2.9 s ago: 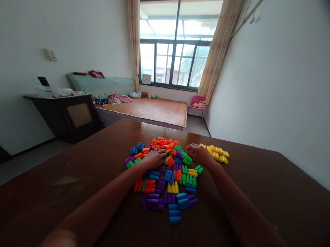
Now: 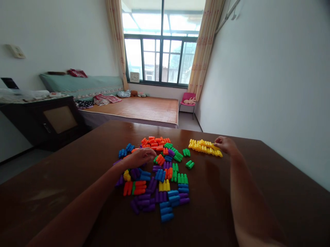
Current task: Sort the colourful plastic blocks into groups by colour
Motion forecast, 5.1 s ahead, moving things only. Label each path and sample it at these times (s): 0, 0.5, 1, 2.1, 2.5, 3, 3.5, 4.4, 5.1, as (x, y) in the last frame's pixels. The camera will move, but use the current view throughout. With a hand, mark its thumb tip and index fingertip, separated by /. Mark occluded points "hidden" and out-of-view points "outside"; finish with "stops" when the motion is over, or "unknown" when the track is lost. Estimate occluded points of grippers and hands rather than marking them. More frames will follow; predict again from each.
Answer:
yellow plastic block: (127, 176) (127, 176) (127, 176) (127, 176) (127, 176) (127, 176) (127, 176) (151, 173) (194, 146)
pile of mixed-colour plastic blocks: (156, 174) (156, 174) (155, 173) (148, 172) (144, 174) (142, 179) stops
left hand: (153, 158)/(156, 158) (153, 158)/(156, 158) (151, 156)/(154, 156) (132, 152)/(133, 150) (128, 155)/(131, 155) (126, 153)/(130, 152) (129, 167)/(133, 164) (149, 175)/(147, 173) (127, 153)/(129, 154)
right hand: (213, 145)/(214, 144) (211, 142)/(213, 145) (182, 163)/(176, 152) (178, 191)/(175, 169) (165, 173)/(166, 163) (169, 173)/(170, 172) (166, 181)/(165, 177) (149, 181)/(152, 164) (192, 146)/(196, 144)

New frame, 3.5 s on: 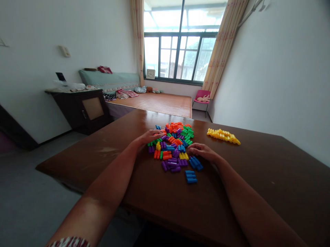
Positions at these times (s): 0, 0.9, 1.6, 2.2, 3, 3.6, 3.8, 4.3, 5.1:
yellow plastic block: (158, 145) (180, 142) (214, 128) (213, 127) hidden hidden hidden hidden hidden
orange plastic block: hidden hidden hidden hidden (173, 127) (184, 137) (201, 136) (200, 139) (209, 143)
left hand: (162, 137)/(163, 137) (179, 141)/(176, 142) (160, 127)/(160, 130) (157, 128)/(157, 131) (157, 130)/(158, 132) stops
right hand: (191, 150)/(188, 149) (179, 146)/(180, 137) (211, 130)/(214, 129) (212, 128)/(216, 128) (171, 130)/(169, 127) (184, 135)/(183, 134) (200, 134)/(200, 134) (196, 138)/(198, 133) (206, 145)/(209, 141)

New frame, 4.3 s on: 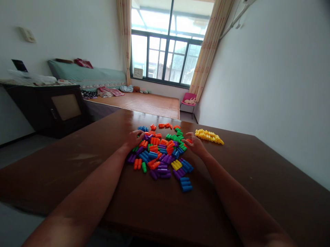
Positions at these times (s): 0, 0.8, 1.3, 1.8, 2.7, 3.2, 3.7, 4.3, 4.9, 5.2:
orange plastic block: (189, 141) (197, 144) (191, 148) stops
orange plastic block: hidden (167, 146) (166, 146) (198, 141) (203, 141) stops
orange plastic block: hidden hidden hidden (172, 151) (172, 151) (173, 150) (206, 138) (213, 145) (205, 141) (205, 141)
right hand: (185, 140)/(187, 135) (194, 147)/(197, 143) (168, 148)/(166, 144) (199, 139)/(198, 138) (200, 141)/(200, 137) (172, 153)/(171, 148) (204, 139)/(205, 137) (211, 148)/(211, 143) (203, 143)/(203, 138) (204, 142)/(203, 137)

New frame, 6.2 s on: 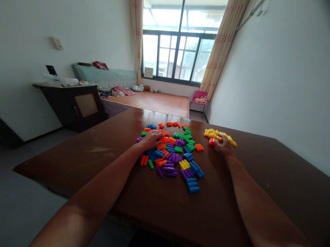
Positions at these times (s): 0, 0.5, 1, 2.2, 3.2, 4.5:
orange plastic block: (163, 140) (166, 140) (168, 141) (219, 143) stops
orange plastic block: hidden hidden hidden (163, 137) (173, 143) (220, 143)
left hand: (161, 142)/(164, 138) (167, 140)/(172, 138) (168, 143)/(169, 141) (162, 135)/(164, 133) (170, 143)/(173, 144) (156, 128)/(158, 127)
right hand: (215, 140)/(217, 135) (196, 140)/(193, 137) (187, 142)/(185, 139) (218, 146)/(218, 139) (175, 150)/(172, 141) (220, 138)/(222, 140)

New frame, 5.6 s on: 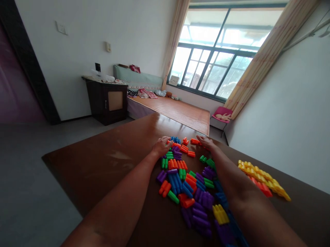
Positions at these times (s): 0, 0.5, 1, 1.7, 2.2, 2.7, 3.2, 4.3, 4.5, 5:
orange plastic block: hidden hidden hidden hidden hidden hidden hidden (201, 155) (228, 182) (289, 184)
pile of mixed-colour plastic blocks: (188, 180) (194, 183) (186, 179) (193, 188) (193, 188) (202, 194) (201, 183) (193, 174) stops
left hand: (172, 142)/(172, 140) (176, 145)/(174, 142) (173, 140)/(173, 137) (178, 145)/(177, 148) (178, 137)/(178, 139) (158, 226)/(174, 183) (190, 218)/(195, 189) (198, 156)/(199, 152) (218, 176)/(216, 164) (199, 146)/(194, 140)

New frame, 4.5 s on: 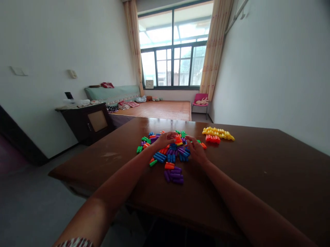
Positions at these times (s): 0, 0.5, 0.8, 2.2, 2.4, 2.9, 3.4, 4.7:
orange plastic block: (178, 140) (219, 129) (224, 141) stops
orange plastic block: hidden hidden hidden (173, 134) (173, 135) (175, 131) (197, 131) (222, 140)
left hand: (177, 141)/(178, 135) (162, 128)/(161, 125) (146, 129)/(145, 129) (173, 134)/(174, 133) (170, 135)/(172, 132) (176, 134)/(176, 130) (187, 133)/(185, 130) (161, 135)/(162, 132)
right hand: (187, 142)/(184, 138) (220, 129)/(221, 131) (225, 138)/(228, 142) (204, 136)/(202, 134) (199, 135)/(197, 133) (196, 136)/(194, 136) (199, 135)/(198, 129) (225, 137)/(222, 131)

